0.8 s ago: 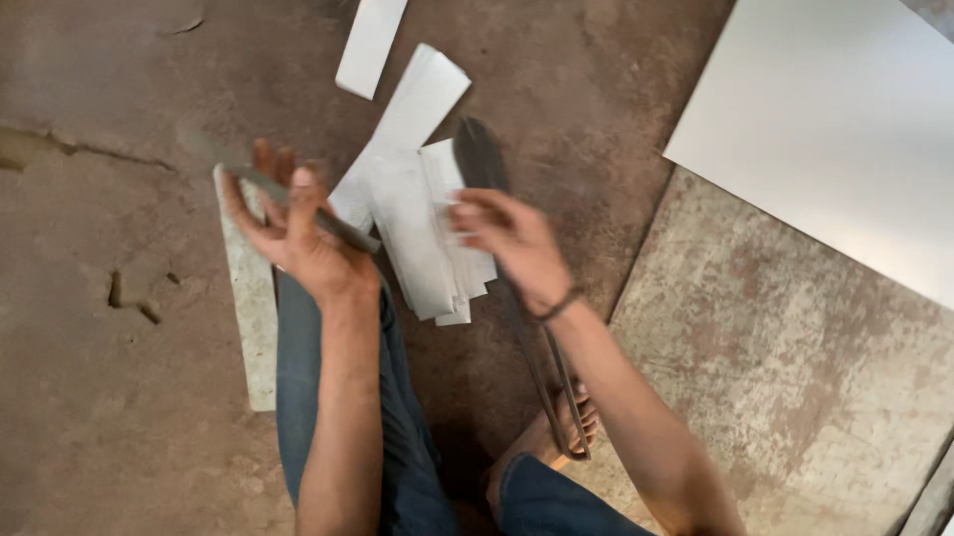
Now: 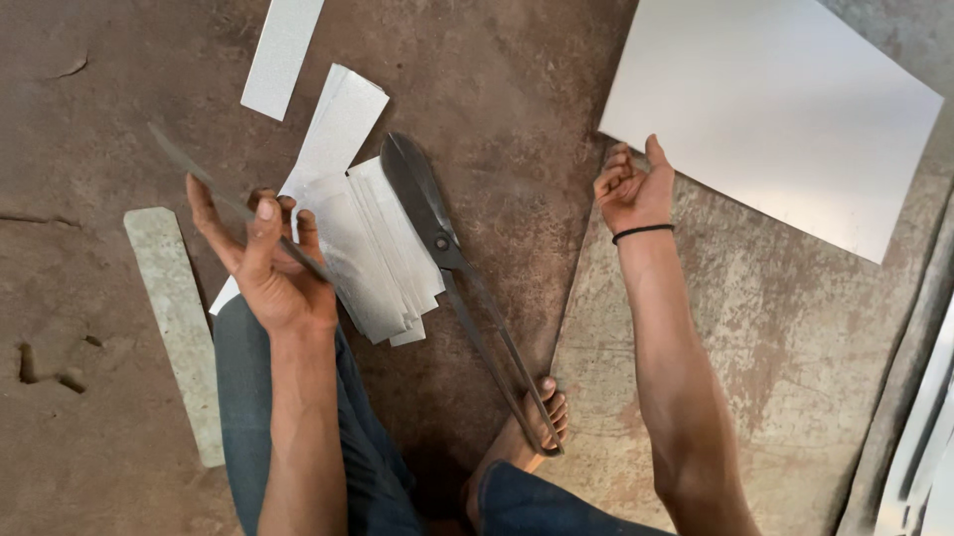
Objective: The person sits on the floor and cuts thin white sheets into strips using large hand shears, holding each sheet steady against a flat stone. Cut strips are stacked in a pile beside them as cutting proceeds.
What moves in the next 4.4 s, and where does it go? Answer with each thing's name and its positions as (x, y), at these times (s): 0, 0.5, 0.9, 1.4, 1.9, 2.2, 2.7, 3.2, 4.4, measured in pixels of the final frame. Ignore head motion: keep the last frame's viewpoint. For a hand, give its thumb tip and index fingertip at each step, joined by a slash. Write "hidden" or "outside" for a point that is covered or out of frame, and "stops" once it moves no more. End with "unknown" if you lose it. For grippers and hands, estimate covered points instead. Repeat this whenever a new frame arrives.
short grey metal strip: (241, 205) (244, 204) (321, 223) (349, 283) (407, 301) (410, 318) stops
stack of short white strips: (373, 250) (373, 250) (373, 250) (358, 238) (469, 260) (630, 308) (638, 306) (644, 319) (609, 318)
large metal hand shears: (446, 250) (446, 250) (495, 273) (502, 253) stops
left hand: (274, 207)/(190, 186) (284, 206)/(195, 177) (374, 247)/(287, 191) (383, 296)/(314, 271) (425, 312)/(377, 264) (453, 315)/(395, 268) (603, 292)/(607, 247) (580, 306)/(616, 273) (563, 287)/(575, 248)
right hand: (660, 134)/(630, 145) (469, 255)/(499, 213) (490, 314)/(520, 274) (390, 261)/(410, 235) (494, 279)/(506, 256) (630, 320)/(640, 302) (626, 329)/(656, 314) (611, 367)/(680, 349) (639, 347)/(670, 323)

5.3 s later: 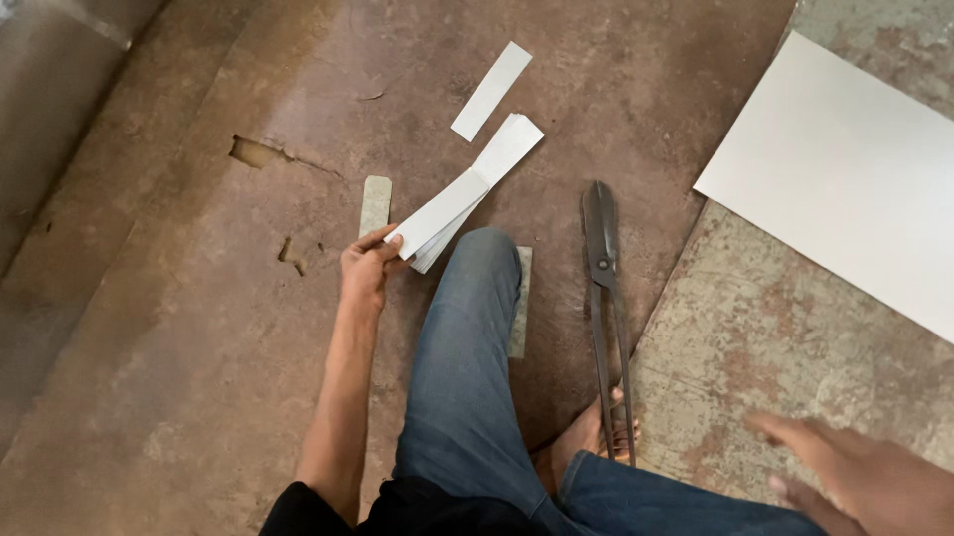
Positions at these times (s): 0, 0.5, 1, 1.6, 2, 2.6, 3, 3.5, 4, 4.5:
stack of short white strips: (438, 217) (446, 221) (450, 219) (428, 237) (428, 237) (443, 224) stops
left hand: (399, 235)/(398, 225) (432, 276)/(401, 225) (430, 261)/(398, 228) (493, 204)/(449, 132) (480, 194)/(438, 138) (434, 278)/(390, 228) (429, 273)/(387, 234) (425, 274)/(377, 253) (395, 248)/(384, 264) (425, 240)/(401, 228)
right hand: (778, 475)/(767, 430) (764, 440)/(748, 398) (763, 446)/(742, 403) (768, 454)/(754, 410) (768, 457)/(755, 414) (769, 464)/(754, 426) (765, 472)/(753, 430) (773, 478)/(759, 434) stops

